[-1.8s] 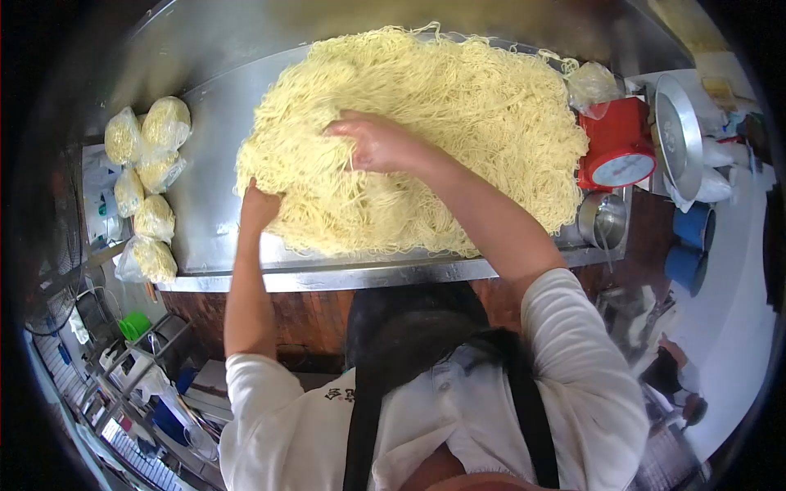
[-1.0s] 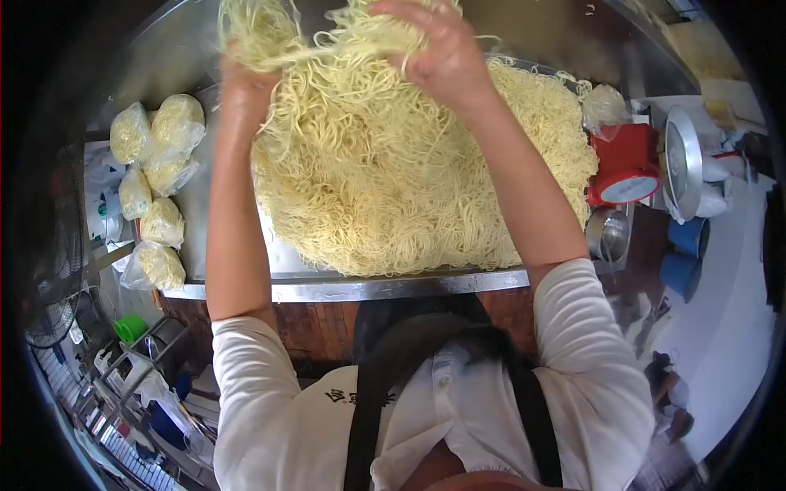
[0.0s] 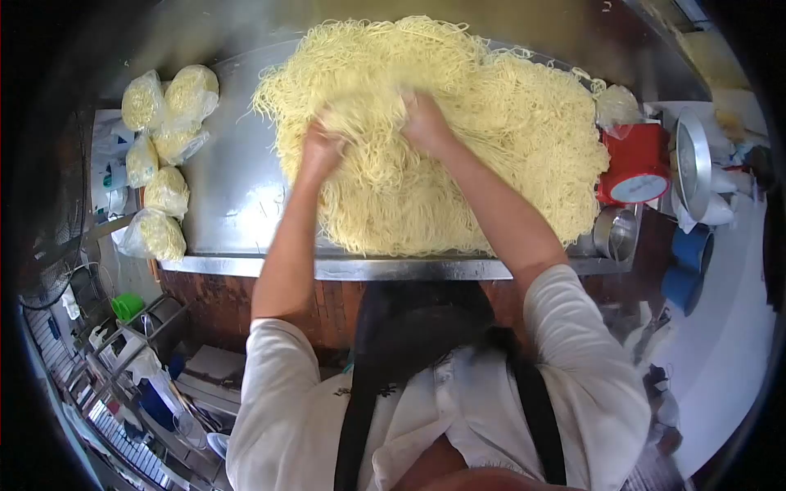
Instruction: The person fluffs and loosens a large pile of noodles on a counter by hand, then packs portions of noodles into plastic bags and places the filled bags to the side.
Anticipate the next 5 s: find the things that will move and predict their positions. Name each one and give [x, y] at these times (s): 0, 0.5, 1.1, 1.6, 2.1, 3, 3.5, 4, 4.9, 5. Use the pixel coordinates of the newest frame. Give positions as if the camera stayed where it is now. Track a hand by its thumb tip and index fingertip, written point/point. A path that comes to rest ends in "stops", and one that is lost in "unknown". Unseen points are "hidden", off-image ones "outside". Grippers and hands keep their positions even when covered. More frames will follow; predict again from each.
pile of yellow noodles: [424, 137] [423, 133] [415, 139] [420, 143] [474, 149] [472, 145] [472, 145] [491, 146] [520, 149] [545, 151]
left hand: [346, 143]/[325, 114] [383, 184]/[367, 162] [376, 189]/[366, 169] [322, 127]/[314, 127] [349, 101]/[337, 71] [384, 102]/[375, 102] [438, 114]/[430, 91] [491, 128]/[485, 100] [530, 77]/[516, 50] [544, 47]/[524, 4]
right hand: [399, 116]/[392, 88] [446, 167]/[437, 150] [468, 159]/[466, 129] [495, 154]/[475, 130] [429, 94]/[428, 68] [575, 116]/[565, 106] [613, 94]/[613, 75] [570, 110]/[562, 106] [570, 89]/[573, 76] [593, 70]/[604, 62]

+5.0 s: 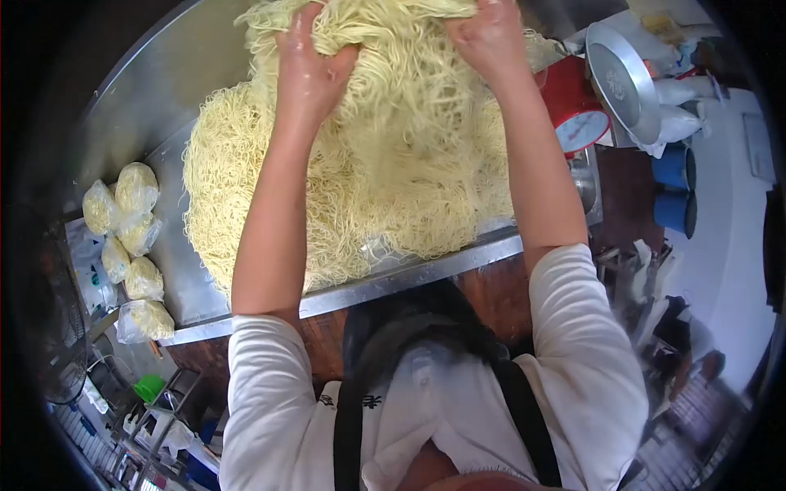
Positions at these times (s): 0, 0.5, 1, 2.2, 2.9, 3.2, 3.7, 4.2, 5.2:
pile of yellow noodles: [362, 160] [374, 155] [363, 160] [370, 171] [350, 158] [336, 163] [347, 178] [327, 177] [352, 156]
left hand: [350, 46]/[319, 14] [400, 111]/[367, 91] [378, 126]/[349, 108] [361, 171]/[337, 132] [394, 181]/[383, 163] [381, 173]/[367, 152] [226, 171]/[218, 152] [220, 188]/[204, 168] [175, 216]/[168, 212]
right hand: [437, 34]/[449, 18] [422, 110]/[423, 74] [415, 153]/[411, 109] [400, 201]/[394, 163] [502, 167]/[500, 136] [420, 123]/[405, 89] [282, 168]/[272, 149] [271, 181]/[263, 149] [291, 200]/[273, 178]

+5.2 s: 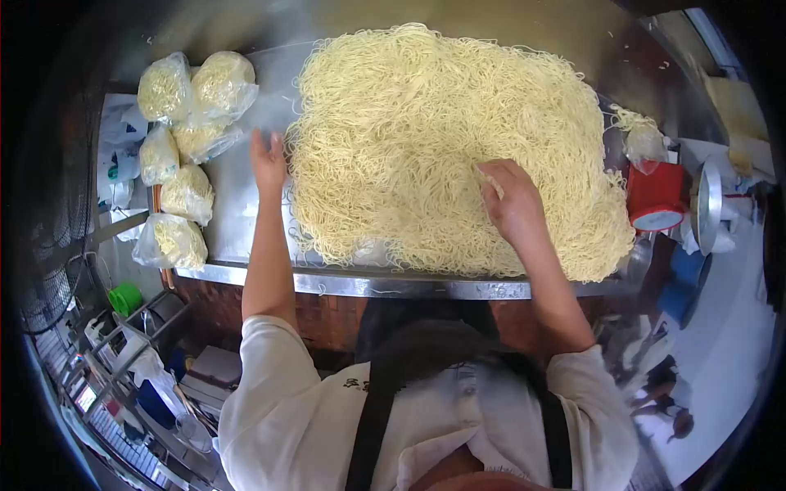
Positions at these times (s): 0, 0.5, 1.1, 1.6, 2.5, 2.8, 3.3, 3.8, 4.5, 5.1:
pile of yellow noodles: [448, 153] [448, 153] [448, 153] [448, 153] [448, 153] [448, 153] [465, 138] [488, 148] [509, 206] [460, 163]
clear plastic bag: hidden hidden hidden hidden [634, 343] [415, 309] [217, 295] [235, 332] [302, 68] [284, 188]
left hand: [280, 134]/[268, 125] [385, 127]/[383, 90] [533, 230]/[521, 186] [624, 270]/[642, 237] [644, 346]/[630, 305] [350, 287]/[342, 278] [184, 339]/[176, 320] [188, 311]/[190, 304] [239, 110]/[223, 85] [281, 233]/[271, 222]
right hand: [484, 189]/[476, 158] [463, 172]/[465, 168] [719, 281]/[721, 279] [739, 248]/[739, 248] [589, 388]/[590, 388] [471, 366]/[464, 360] [349, 237]/[319, 223] [349, 176]/[346, 145] [343, 220]/[350, 135] [359, 207]/[342, 185]

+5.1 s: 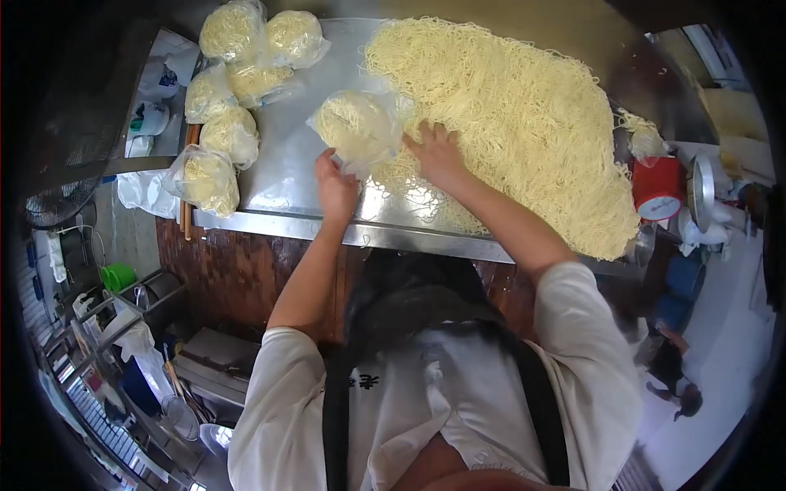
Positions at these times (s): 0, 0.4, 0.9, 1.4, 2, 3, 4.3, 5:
pile of yellow noodles: [510, 129] [511, 124] [511, 124] [517, 131] [507, 141] [518, 133] [513, 142] [510, 153]
clear plastic bag: [356, 126] [351, 121] [372, 127] [400, 119] [337, 136] [360, 162] [362, 145] [370, 152]
left hand: [343, 170]/[336, 156] [357, 160]/[354, 151] [415, 160]/[409, 152] [387, 130]/[393, 113] [317, 140]/[323, 116] [341, 131]/[338, 128] [344, 164]/[347, 132] [330, 150]/[338, 147]
right hand: [419, 158]/[406, 136] [375, 149]/[363, 122] [382, 151]/[373, 133] [434, 143]/[430, 106] [560, 100]/[564, 82] [387, 154]/[374, 140] [561, 72]/[569, 62] [357, 147]/[353, 130]

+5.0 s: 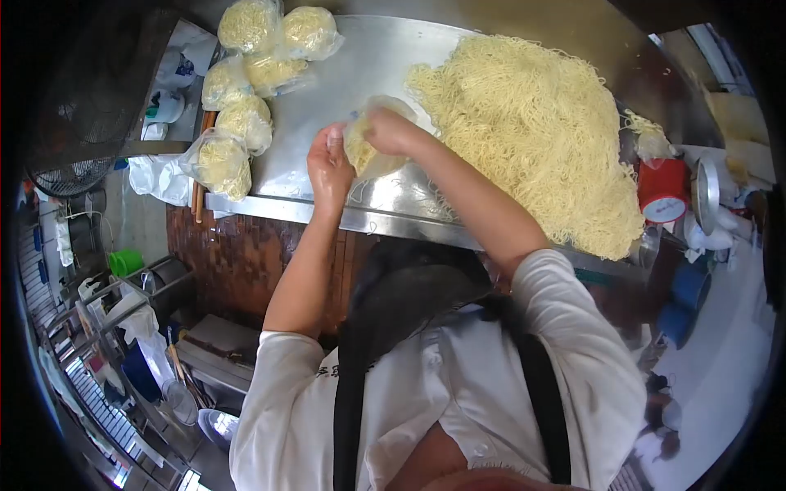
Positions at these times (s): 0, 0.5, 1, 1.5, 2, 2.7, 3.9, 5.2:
clear plastic bag: [378, 139] [385, 153] [609, 164] [717, 206] [714, 197] [711, 195] [352, 32] [362, 32]
left hand: [340, 134]/[348, 133] [343, 120]/[356, 132] [662, 125]/[653, 137] [739, 196]/[734, 197] [741, 179]/[735, 175] [739, 190]/[732, 176] outside [640, 227]/[636, 211]
right hand: [366, 135]/[363, 119] [440, 134]/[431, 119] [684, 187]/[680, 172] [719, 256]/[732, 256] [665, 273]/[671, 262] [656, 280]/[660, 269] [569, 201]/[566, 190] [733, 242]/[733, 244]

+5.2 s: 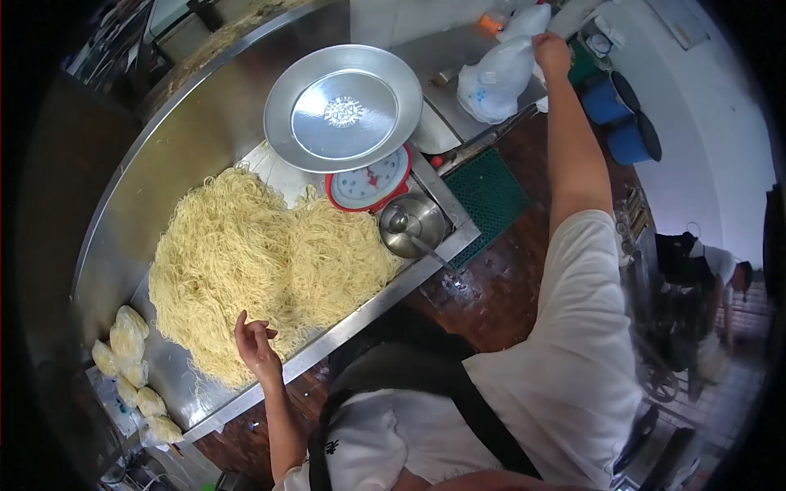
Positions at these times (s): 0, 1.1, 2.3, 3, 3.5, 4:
pile of yellow noodles: [264, 270] [264, 270] [182, 359] [186, 328] [167, 349] [167, 349]
clear plastic bag: hidden [232, 363] [141, 380] [166, 370] [162, 380] [170, 388]
left hand: [258, 325]/[246, 312] [160, 372]/[183, 356] [122, 388]/[120, 386] [185, 389]/[179, 386] [179, 390]/[176, 389] [178, 392]/[158, 381]
right hand: [533, 36]/[539, 39] [246, 400]/[241, 394] [97, 365]/[91, 349] [182, 367]/[174, 366] [175, 383]/[166, 376] [179, 386]/[169, 380]

